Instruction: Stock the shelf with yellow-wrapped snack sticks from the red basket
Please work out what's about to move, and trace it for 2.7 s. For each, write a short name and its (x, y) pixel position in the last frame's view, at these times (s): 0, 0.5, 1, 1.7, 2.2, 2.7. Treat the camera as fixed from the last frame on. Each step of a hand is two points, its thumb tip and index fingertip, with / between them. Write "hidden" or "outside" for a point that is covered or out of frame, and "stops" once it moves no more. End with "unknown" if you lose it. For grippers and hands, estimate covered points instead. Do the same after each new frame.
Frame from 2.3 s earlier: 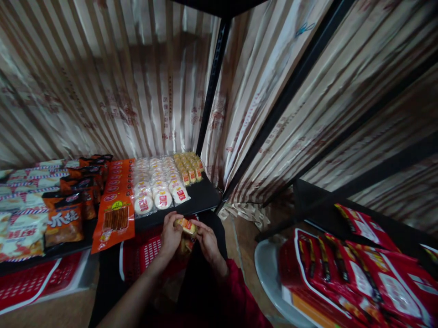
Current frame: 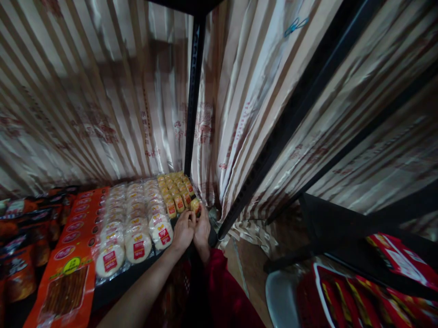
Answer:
yellow-wrapped snack stick: (195, 206) (197, 190) (192, 186) (190, 188) (191, 189) (192, 193)
left hand: (190, 220)/(194, 213) (184, 212)/(190, 200) (188, 210)/(193, 195) (186, 209)/(189, 197) (189, 208)/(190, 198) (190, 208)/(190, 198)
right hand: (196, 214)/(199, 204) (196, 195)/(203, 184) (194, 192)/(199, 180) (193, 193)/(194, 186) (193, 202)/(192, 192) (193, 208)/(191, 199)

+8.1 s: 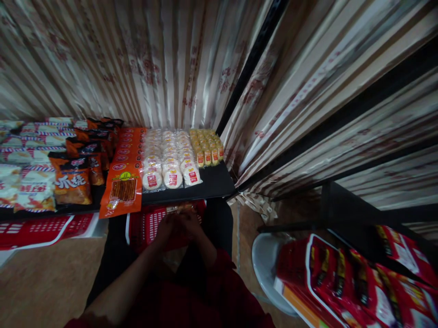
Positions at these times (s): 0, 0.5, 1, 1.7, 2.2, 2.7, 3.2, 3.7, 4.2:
yellow-wrapped snack stick: (182, 210) (184, 213) (186, 215) (192, 213) (210, 199) (215, 191) (217, 185) (216, 181) (211, 171)
left hand: (175, 216)/(177, 215) (184, 218)/(182, 226) (189, 224)/(185, 231) unknown
right hand: (180, 217)/(180, 213) (184, 213)/(186, 209) (188, 216)/(190, 213) (196, 213)/(197, 208) (208, 203)/(213, 195) (213, 193)/(218, 186) (214, 189)/(218, 182) (215, 187)/(219, 178) (210, 178)/(212, 169)

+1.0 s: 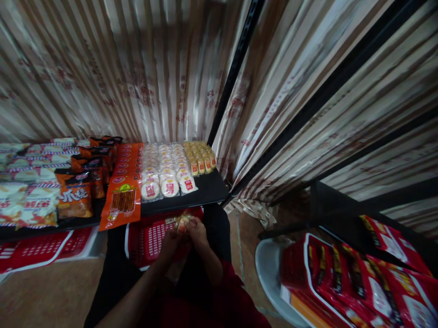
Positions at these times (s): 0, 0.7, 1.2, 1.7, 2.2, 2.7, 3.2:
yellow-wrapped snack stick: (183, 222) (190, 220) (205, 204) (210, 196) (211, 191) (210, 188) (204, 179)
right hand: (186, 223)/(187, 220) (193, 219)/(194, 215) (204, 208)/(208, 201) (208, 199)/(212, 192) (209, 194)/(212, 188) (210, 193)/(212, 184) (205, 185)/(205, 176)

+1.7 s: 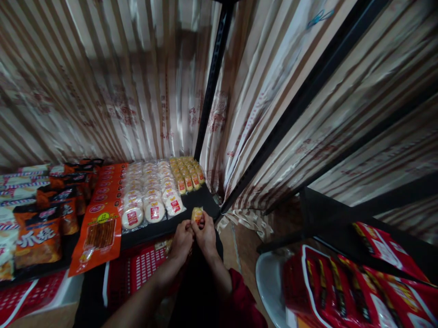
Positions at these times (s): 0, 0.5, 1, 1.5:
yellow-wrapped snack stick: (197, 217) (198, 210) (198, 206) (191, 197)
left hand: (191, 225)/(194, 223) (192, 218)/(197, 216) (193, 213)/(193, 210) (191, 206)/(191, 202)
right hand: (195, 220)/(200, 211) (196, 215)/(200, 206) (197, 213)/(200, 202) (192, 204)/(192, 194)

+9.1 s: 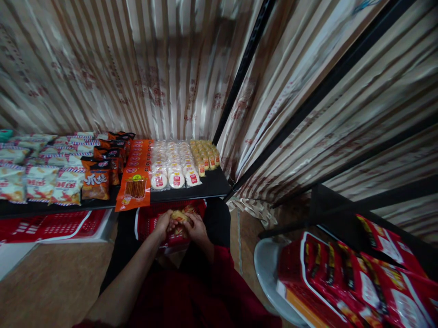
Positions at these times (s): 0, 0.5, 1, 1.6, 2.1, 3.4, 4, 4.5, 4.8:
yellow-wrapped snack stick: (179, 216) (184, 212) (193, 208) (203, 204) (208, 197) (216, 178) (214, 171) (212, 168) (211, 166)
right hand: (185, 221)/(183, 215) (189, 215)/(188, 210) (199, 206)/(201, 201) (203, 199)/(204, 193) (208, 192)/(209, 185) (214, 185)/(216, 177) (211, 178)/(214, 170) (209, 175)/(212, 167) (209, 174)/(211, 166)

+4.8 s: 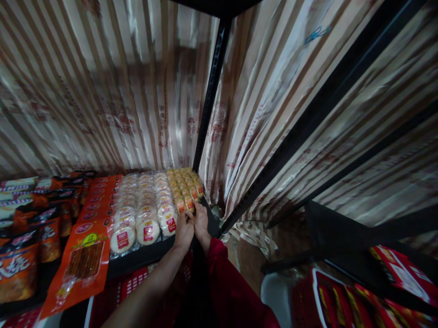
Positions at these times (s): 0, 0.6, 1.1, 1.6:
left hand: (191, 221)/(193, 214) (191, 217)/(192, 214) (190, 221)/(194, 218) (188, 243)/(191, 234)
right hand: (189, 212)/(191, 202) (192, 215)/(191, 205) (193, 217)/(191, 206) (191, 237)/(186, 226)

